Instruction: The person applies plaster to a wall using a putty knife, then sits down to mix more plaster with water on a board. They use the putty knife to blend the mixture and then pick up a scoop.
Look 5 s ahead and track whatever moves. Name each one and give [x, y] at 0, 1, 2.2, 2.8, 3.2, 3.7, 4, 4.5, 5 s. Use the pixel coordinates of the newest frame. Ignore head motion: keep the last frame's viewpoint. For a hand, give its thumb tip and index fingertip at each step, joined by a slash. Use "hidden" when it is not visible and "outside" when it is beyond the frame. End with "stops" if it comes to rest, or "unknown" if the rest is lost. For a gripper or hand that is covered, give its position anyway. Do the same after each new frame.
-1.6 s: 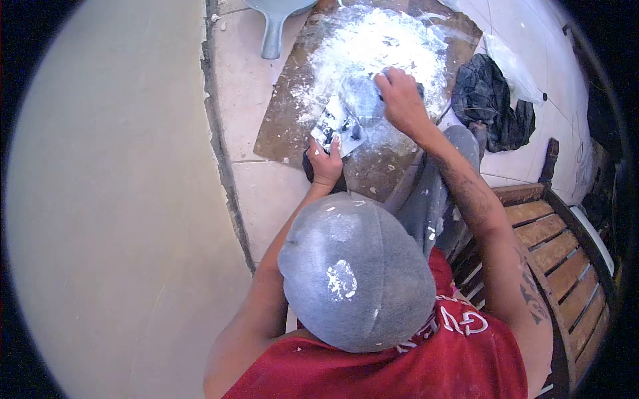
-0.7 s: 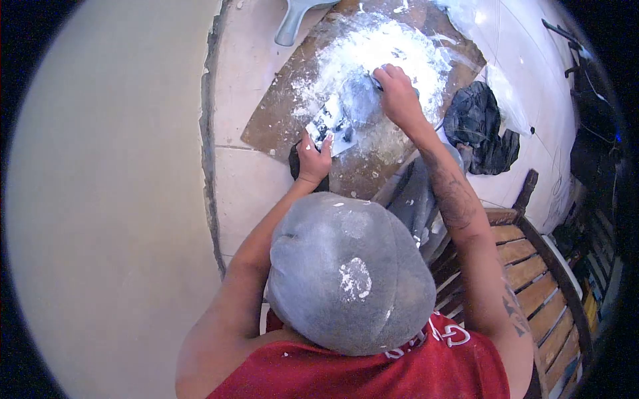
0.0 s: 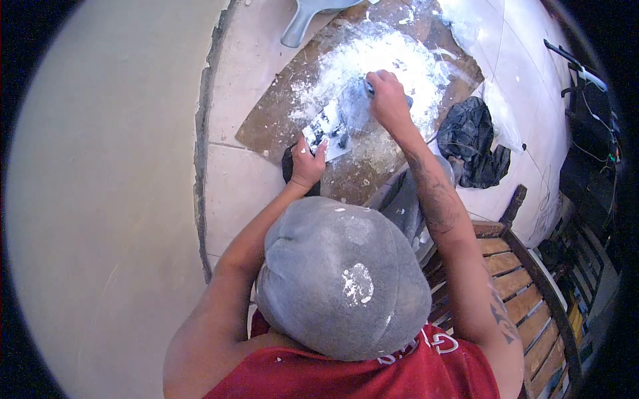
plaster-coated metal scraper: [327, 133] [328, 132] [328, 132] [331, 131] [346, 110] [379, 83] [375, 86] [386, 113] [379, 114]
dark metal scraper: [365, 92] [368, 93] [365, 86] [366, 96] [397, 89] [397, 103] [439, 105] [403, 116] [392, 107]
left hand: [325, 141]/[313, 134] [325, 141]/[314, 132] [325, 142]/[314, 133] [327, 142]/[314, 130] [343, 118]/[331, 105] [379, 90]/[368, 75] [367, 90]/[369, 83] [381, 125]/[378, 123] [374, 125]/[372, 124]
right hand: [380, 92]/[371, 80] [381, 95]/[375, 82] [379, 87]/[375, 76] [384, 98]/[375, 82] [412, 98]/[408, 83] [399, 104]/[405, 92] [442, 111]/[455, 94] [422, 129]/[414, 114] [415, 123]/[408, 106]

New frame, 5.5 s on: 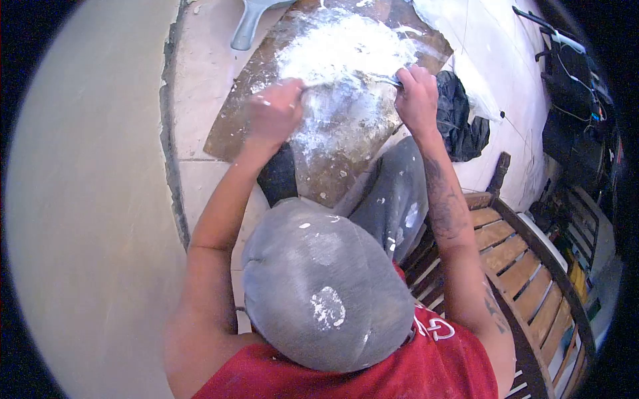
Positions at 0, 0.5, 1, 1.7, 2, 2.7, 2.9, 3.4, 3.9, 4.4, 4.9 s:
plaster-coated metal scraper: [318, 84] [357, 75] [363, 66] [322, 56] [331, 64] [339, 84] [345, 86] [364, 104] [284, 131] stops
dark metal scraper: [383, 79] [376, 85] [382, 86] [397, 75] [342, 97] [413, 79] [408, 116] [381, 70] [366, 83] [353, 84] [363, 78]
left hand: [300, 93]/[299, 87] [347, 83]/[346, 76] [353, 76]/[347, 66] [314, 49]/[300, 37] [325, 62]/[314, 51] [320, 88]/[324, 77] [325, 96]/[330, 94] [342, 114]/[344, 110] [278, 142]/[257, 132] [283, 142]/[260, 132] [283, 142]/[262, 131]
right hand: [404, 85]/[401, 79] [383, 97]/[380, 97] [394, 100]/[387, 98] [402, 90]/[412, 76] [369, 121]/[357, 103] [422, 99]/[425, 73] [425, 127]/[416, 109] [400, 80]/[390, 59] [385, 92]/[376, 75] [373, 93]/[363, 80] [382, 77]/[371, 66]

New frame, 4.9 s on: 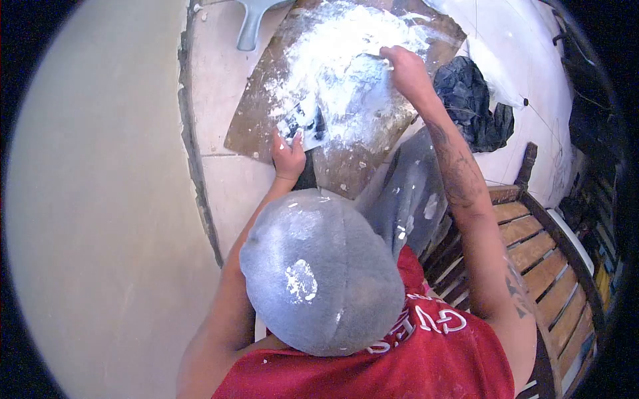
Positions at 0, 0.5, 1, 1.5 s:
dark metal scraper: [371, 68] [356, 75] [360, 77] [354, 84]
right hand: [390, 65]/[378, 55] [372, 74]/[360, 67] [377, 67]/[369, 64] [372, 74]/[363, 70]

